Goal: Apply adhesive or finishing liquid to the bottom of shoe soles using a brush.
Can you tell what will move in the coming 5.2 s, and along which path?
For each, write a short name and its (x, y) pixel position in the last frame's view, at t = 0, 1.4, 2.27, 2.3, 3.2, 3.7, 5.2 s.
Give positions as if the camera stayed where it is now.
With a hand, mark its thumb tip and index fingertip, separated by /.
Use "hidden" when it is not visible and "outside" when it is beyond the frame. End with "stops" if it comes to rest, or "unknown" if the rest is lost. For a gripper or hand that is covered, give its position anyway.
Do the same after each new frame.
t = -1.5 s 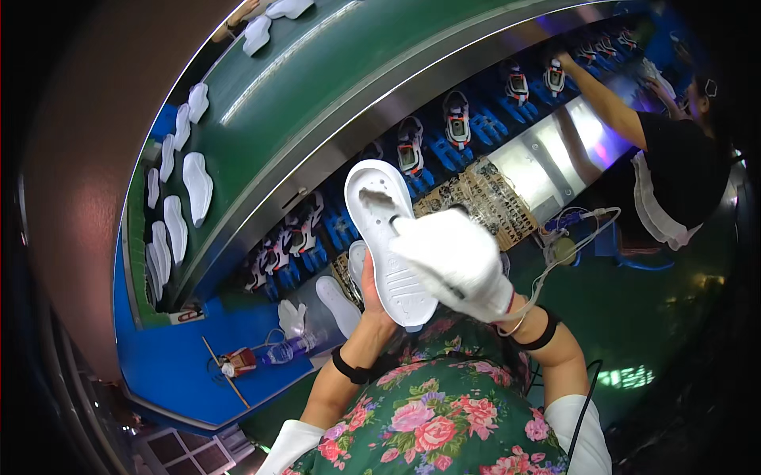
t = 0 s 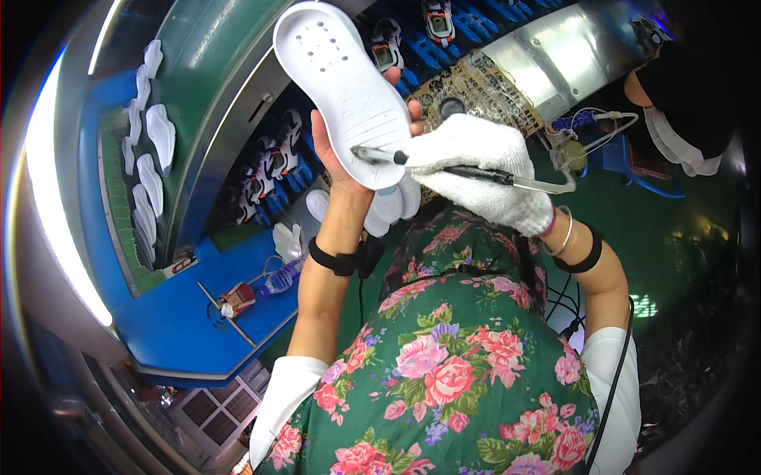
glue brush with feed tube: (434, 164) (485, 61) (495, 104) (495, 103) (559, 84) (494, 81) (418, 122)
white shoe sole: (347, 97) (413, 100) (197, 42) stops
white shoe sole: hidden hidden hidden hidden outside (415, 123) (383, 130)
left hand: (308, 113)/(392, 75) (375, 93)/(432, 81) (193, 71)/(230, 24) (194, 66)/(230, 21) outside (397, 145)/(432, 121) (327, 125)/(380, 93)
right hand: (425, 176)/(419, 158) (472, 70)/(466, 53) (493, 106)/(485, 93) (495, 106)/(487, 94) (556, 84)/(552, 74) (500, 96)/(491, 74) (423, 139)/(413, 119)

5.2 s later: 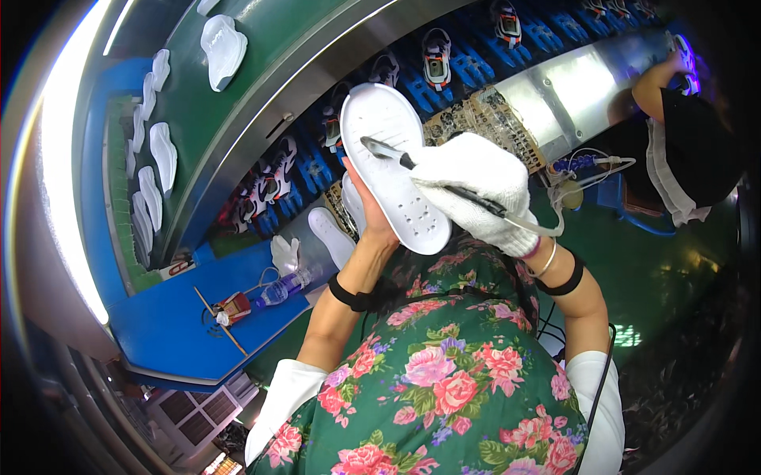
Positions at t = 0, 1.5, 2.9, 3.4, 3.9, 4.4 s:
glue brush with feed tube: (428, 173) (416, 258) (465, 178) (432, 160) (430, 184) (431, 189)
white shoe sole: (392, 169) (379, 160) (410, 168) (422, 169) (397, 150) (373, 135)
left hand: (342, 160)/(392, 132) (319, 135)/(404, 128) (374, 176)/(421, 157) (385, 171)/(434, 154) (363, 156)/(422, 129) (337, 143)/(396, 109)
right hand: (432, 188)/(424, 171) (418, 269)/(404, 261) (456, 188)/(454, 168) (441, 183)/(425, 156) (436, 189)/(427, 175) (433, 208)/(418, 189)

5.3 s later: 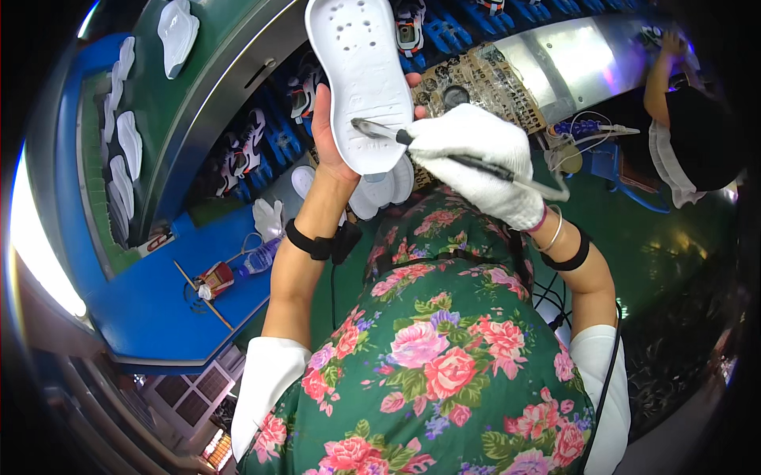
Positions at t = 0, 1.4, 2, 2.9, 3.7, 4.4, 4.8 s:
glue brush with feed tube: (428, 147) (429, 179) (436, 108) (467, 130) (486, 137) (535, 139) (540, 123)
white shoe sole: (360, 81) (377, 79) (392, 85) (217, 26) (190, 5) stops
left hand: (307, 83)/(389, 62) (333, 82)/(398, 62) (345, 80)/(408, 66) (153, 64)/outside (227, 4)/outside outside (318, 61)/(318, 19)
right hand: (426, 167)/(419, 154) (434, 176)/(424, 166) (436, 119)/(430, 109) (476, 131)/(469, 117) (484, 138)/(482, 128) (535, 133)/(530, 123) (541, 120)/(535, 110)

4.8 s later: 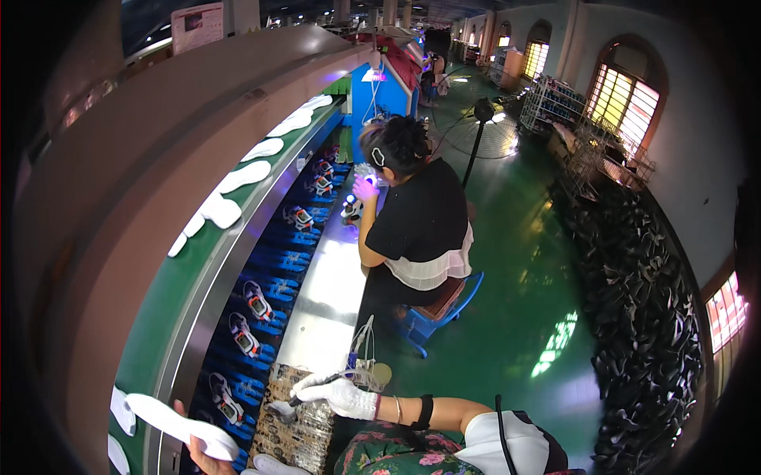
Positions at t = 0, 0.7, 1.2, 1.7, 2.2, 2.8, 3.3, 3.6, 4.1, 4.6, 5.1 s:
glue brush with feed tube: (304, 395) (265, 431) (239, 443) (238, 458) (246, 459) (270, 473) outside outside (276, 452) (274, 455) (246, 437)
white shoe sole: (181, 426) (273, 446) (261, 450) (243, 455) (239, 457) (226, 462) (229, 460) (244, 460) (253, 459) (266, 453) (259, 449)
left hand: (200, 437)/(185, 412) (237, 460)/(259, 430) (230, 462)/(246, 427) (214, 467)/(228, 434) (207, 473)/(224, 437) outside/(221, 441) (195, 469)/(226, 436) (201, 464)/(242, 438) (224, 455)/(253, 436) (237, 467)/(259, 445) (241, 464)/(260, 434)
right hand: (302, 394)/(297, 393) (268, 442)/(261, 435) (259, 457)/(237, 452) (245, 463)/(233, 459) (258, 466)/(242, 463) outside outside outside (279, 458)/(270, 453) (276, 460)/(266, 456) (258, 445)/(237, 437)

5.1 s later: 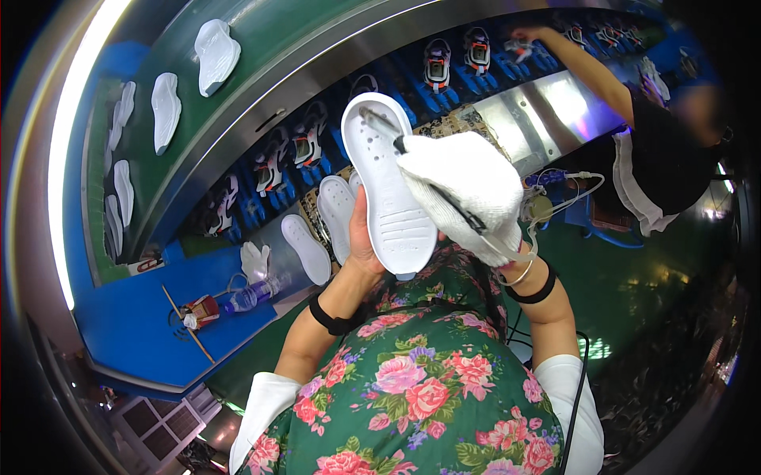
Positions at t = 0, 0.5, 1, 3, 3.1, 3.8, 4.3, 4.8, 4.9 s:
glue brush with feed tube: (422, 172) (412, 171) (399, 202) (425, 226) (425, 235) (451, 203) (480, 169) (507, 169) (515, 171)
white shoe sole: (388, 184) (379, 178) (359, 144) (391, 135) (390, 135) (382, 143) (249, 32) stops
left hand: (346, 185)/(406, 168) (344, 183)/(397, 163) (323, 154)/(396, 128) (338, 118)/(411, 117) (338, 118)/(411, 116) (336, 146)/(402, 137) (234, 55)/(290, 25) outside outside
right hand: (423, 192)/(412, 164) (417, 194)/(408, 176) (407, 204)/(400, 189) (422, 237)/(419, 227) (422, 244)/(418, 232) (450, 216)/(446, 200) (478, 171)/(473, 159) (510, 170)/(506, 160) (514, 173)/(511, 161)

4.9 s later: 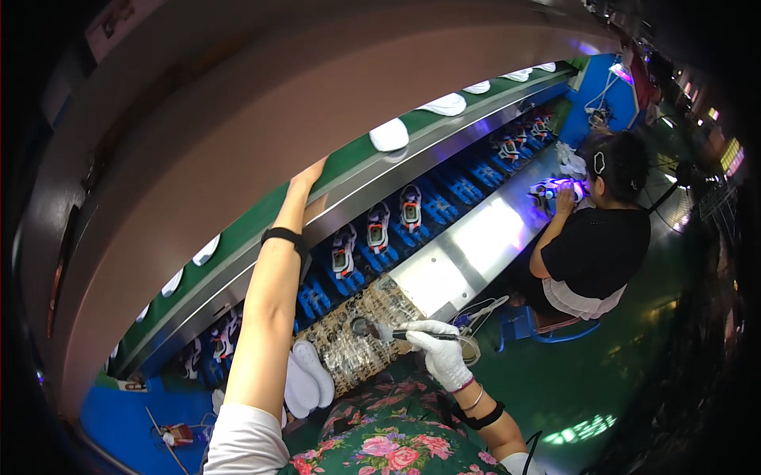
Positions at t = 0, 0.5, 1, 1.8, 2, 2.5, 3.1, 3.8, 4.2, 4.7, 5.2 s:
glue brush with feed tube: (413, 335) (402, 328) (351, 335) (321, 339) (305, 364) (313, 362) (326, 390) (330, 414) (338, 390) (355, 357) (345, 351)
white shoe sole: hidden (266, 254) (329, 335) (310, 360) (313, 356) (299, 352) (286, 344) (307, 347) (324, 347) (329, 358) (325, 346)
left hand: (335, 142)/(317, 130) (274, 299)/(241, 276) (324, 355)/(340, 332) (276, 343)/(326, 330) (269, 348)/(314, 330) (262, 346)/(310, 333) (253, 341)/(303, 332) (269, 323)/(326, 330) (291, 320)/(341, 337) (322, 355)/(337, 348) (291, 352)/(330, 337)
right hand: (412, 337)/(408, 327) (398, 332)/(393, 322) (353, 343)/(348, 328) (319, 350)/(312, 337) (311, 372)/(299, 365) (320, 373)/(310, 364) (328, 397)/(318, 390) (335, 425)/(324, 418) (336, 398)/(330, 394) (347, 362)/(344, 356) (347, 358)/(341, 347)

